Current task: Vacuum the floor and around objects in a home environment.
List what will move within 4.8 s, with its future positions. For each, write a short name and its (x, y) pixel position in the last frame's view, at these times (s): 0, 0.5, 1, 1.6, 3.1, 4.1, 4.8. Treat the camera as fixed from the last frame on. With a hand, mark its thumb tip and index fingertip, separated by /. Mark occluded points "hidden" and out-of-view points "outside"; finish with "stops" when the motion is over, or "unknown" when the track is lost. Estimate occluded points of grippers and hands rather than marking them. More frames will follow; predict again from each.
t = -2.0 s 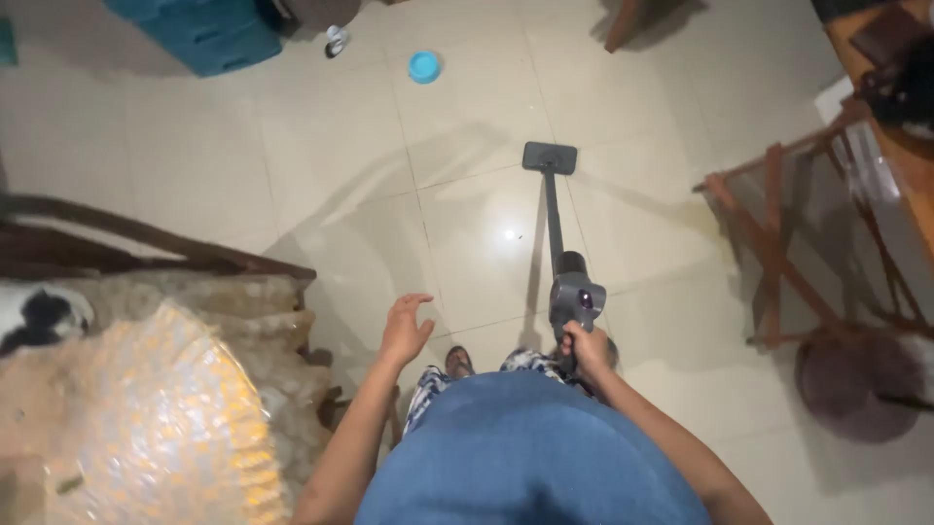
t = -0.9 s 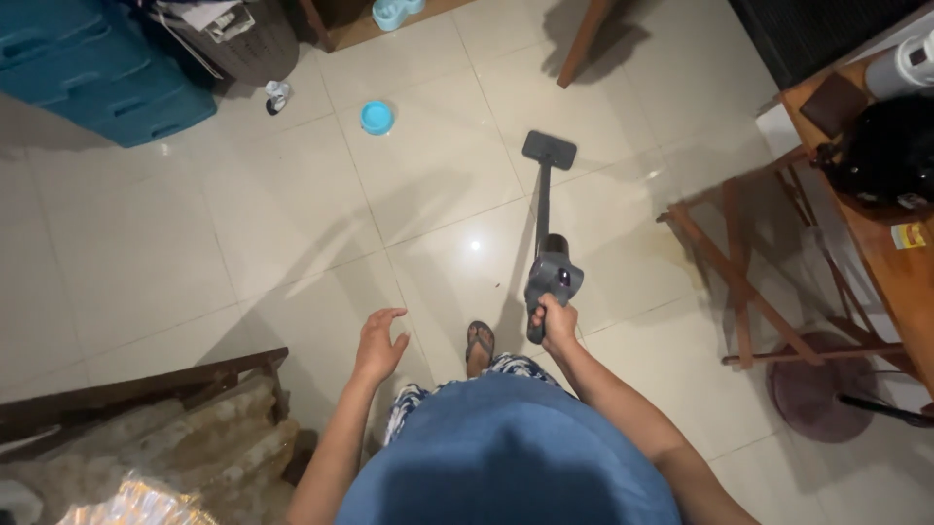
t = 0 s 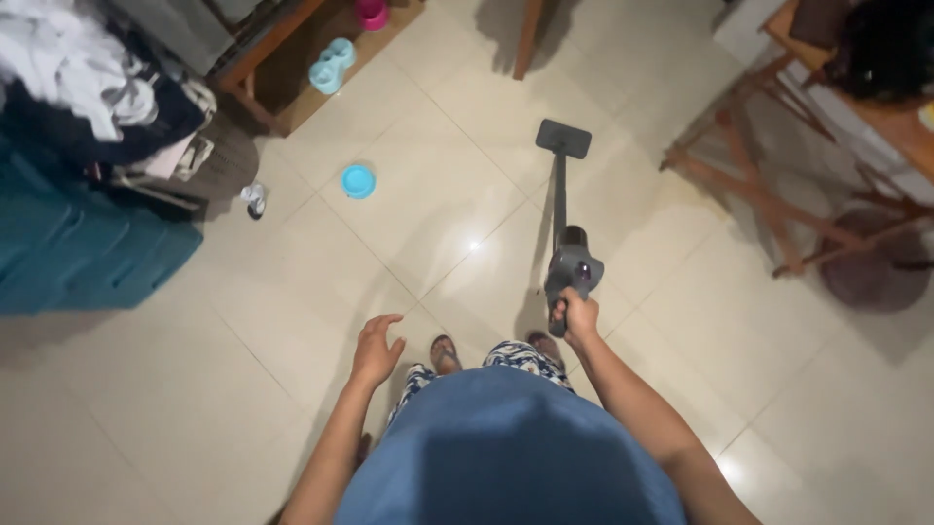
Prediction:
gray cordless stick vacuum cleaner: (572, 239) (555, 248) (597, 168) (599, 208) (367, 388) (253, 338) (342, 335)
left hand: (402, 340)/(399, 317) (401, 315)/(402, 292) (430, 253)/(429, 231) (458, 210)/(467, 190) (304, 284)/(328, 281) (261, 207)/(282, 216) (304, 200)/(326, 207)
right hand: (562, 290)/(563, 298) (537, 301)/(539, 308) (582, 215)/(584, 222) (585, 271)/(586, 278) (291, 438)/(274, 447) (156, 342)/(154, 340) (271, 329)/(259, 329)

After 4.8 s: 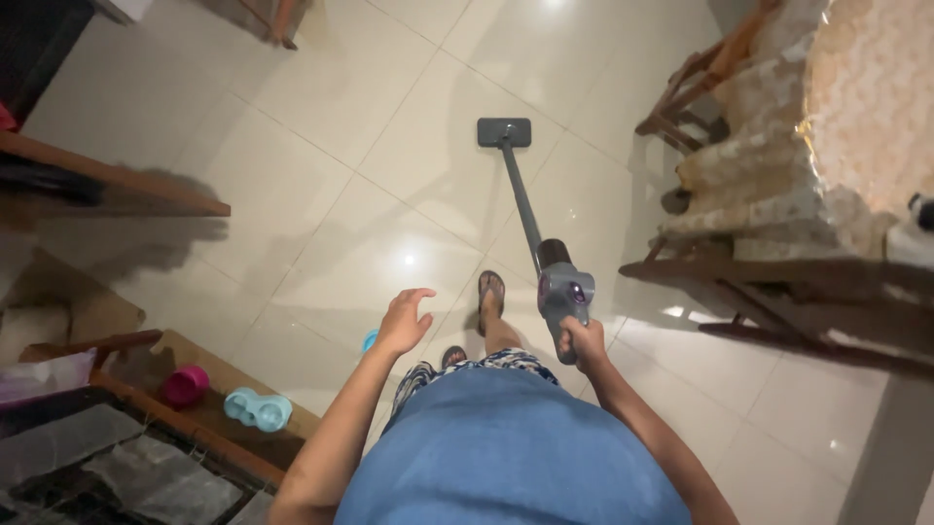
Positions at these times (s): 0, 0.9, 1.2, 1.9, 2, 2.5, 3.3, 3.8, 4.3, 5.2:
gray cordless stick vacuum cleaner: (552, 252) (546, 125) (514, 167) (437, 247) (441, 236) (485, 144) (501, 30) outside outside outside
left hand: (430, 317)/(432, 294) (404, 236)/(403, 214) (341, 209)/(347, 188) (286, 201)/(301, 185) (289, 197)/(305, 180) (326, 139)/(337, 121) (352, 26)/(364, 11) outside outside outside
right hand: (563, 321)/(566, 332) (553, 183)/(557, 191) (511, 230)/(509, 237) (418, 323)/(418, 333) (422, 312)/(423, 320) (470, 209)/(470, 217) (476, 86)/(475, 94) outside/(447, 1) outside outside

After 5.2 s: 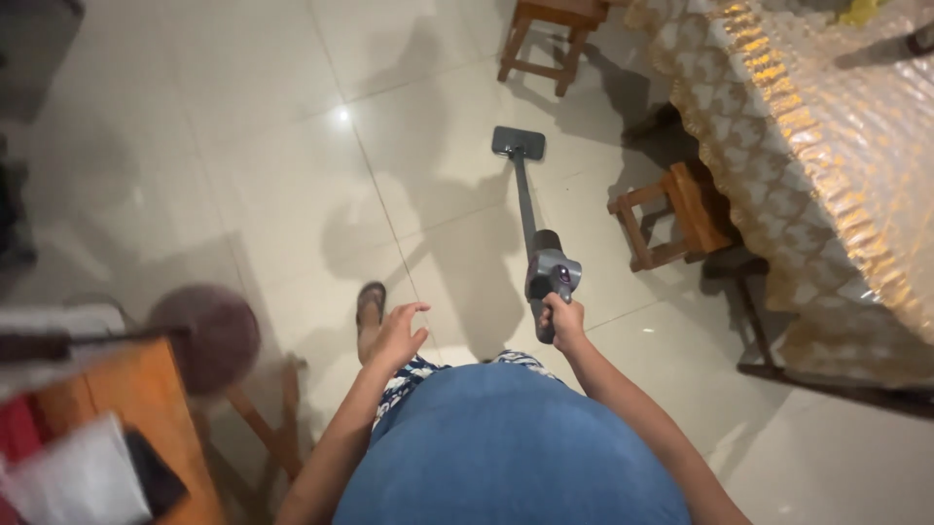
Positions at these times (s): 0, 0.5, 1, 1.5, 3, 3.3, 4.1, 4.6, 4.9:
gray cordless stick vacuum cleaner: (546, 242) (489, 219) (469, 284) (462, 304) (479, 297) (493, 268) (565, 179) (518, 179) (454, 191)
left hand: (426, 330)/(427, 307) (311, 240)/(322, 221) (323, 230)/(339, 216) (341, 228)/(358, 213) (344, 231)/(362, 219) (343, 217)/(359, 204) (405, 153)/(418, 139) (383, 115)/(400, 104) (340, 94)/(360, 88)
right hand: (545, 297)/(548, 304) (474, 276)/(474, 285) (438, 353)/(432, 361) (420, 373)/(412, 385) (435, 360)/(430, 370) (456, 326)/(452, 332) (538, 229)/(536, 235) (481, 230)/(476, 235) (402, 241)/(397, 249)

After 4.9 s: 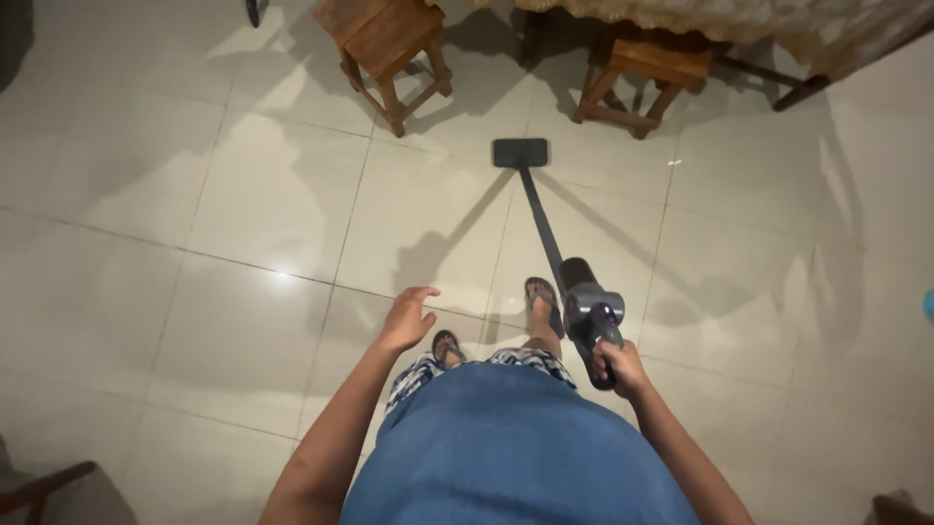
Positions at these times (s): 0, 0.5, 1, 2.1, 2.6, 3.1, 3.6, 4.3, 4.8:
gray cordless stick vacuum cleaner: (575, 271) (539, 286) (531, 200) (515, 55) (512, 103) (484, 217) (471, 265) (490, 118) (492, 47)
left hand: (433, 315)/(436, 294) (415, 334)/(421, 312) (400, 299)/(398, 278) (413, 224)/(406, 206) (400, 229)/(397, 209) (330, 270)/(336, 249) (328, 282)/(336, 262) (341, 206)/(344, 187) (347, 181)/(347, 163)
right hand: (596, 346)/(602, 355) (561, 360)/(565, 370) (550, 264)/(553, 272) (530, 103)/(533, 108) (526, 158)/(527, 163) (491, 284)/(492, 290) (474, 339)/(473, 349) (499, 177)/(500, 183) (503, 100)/(504, 104)

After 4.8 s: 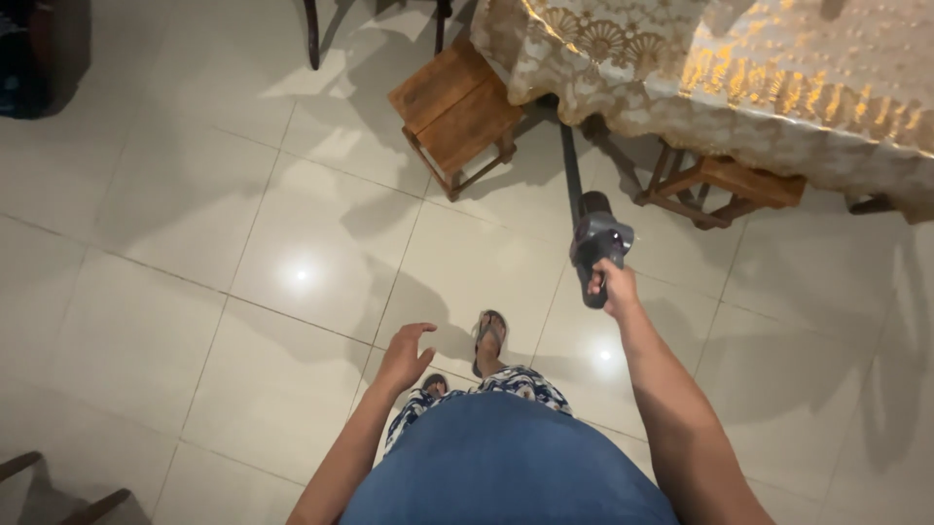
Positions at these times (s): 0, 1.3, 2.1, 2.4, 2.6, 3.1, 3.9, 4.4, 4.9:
gray cordless stick vacuum cleaner: (593, 206) (558, 261) (490, 407) (486, 419) (498, 396) (544, 343) (519, 438) (550, 406) (577, 376)
left hand: (432, 351)/(432, 328) (392, 351)/(400, 327) (327, 392)/(345, 373) (339, 391)/(356, 373) (343, 382)/(360, 364) (351, 375)/(366, 355) (357, 396)/(375, 379) (345, 386)/(361, 367) (341, 383)/(356, 363)
right hand: (598, 263)/(597, 267) (554, 326)/(555, 332) (465, 486)/(463, 497) (452, 497)/(450, 503) (465, 468)/(463, 475) (519, 403)/(520, 411) (481, 511)/(478, 518) (519, 463)/(519, 470) (553, 427)/(553, 432)

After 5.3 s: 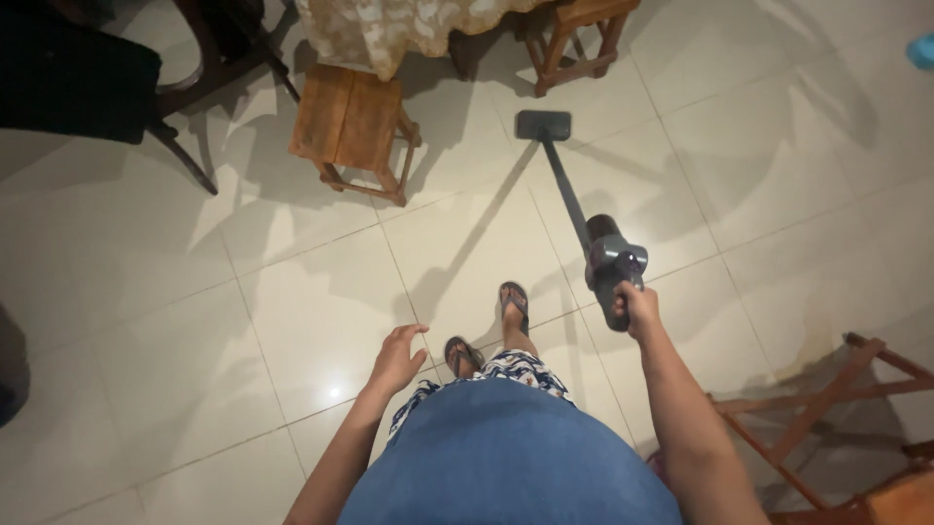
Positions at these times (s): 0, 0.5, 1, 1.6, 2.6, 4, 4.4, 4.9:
gray cordless stick vacuum cleaner: (601, 229) (623, 259) (677, 203) (733, 172) (736, 143) (721, 179) (728, 235) (726, 306)
left hand: (425, 351)/(425, 329) (438, 348)/(443, 324) (516, 303)/(512, 282) (612, 296)/(604, 275) (626, 295)/(616, 274) (632, 262)/(628, 239) (633, 280)/(634, 254) (609, 330)/(610, 303)
right hand: (616, 287)/(621, 292) (639, 322)/(642, 328) (704, 262)/(708, 268) (771, 228)/(776, 232) (770, 194)/(774, 198) (746, 239)/(752, 244) (756, 296)/(759, 302) (750, 376)/(753, 383)

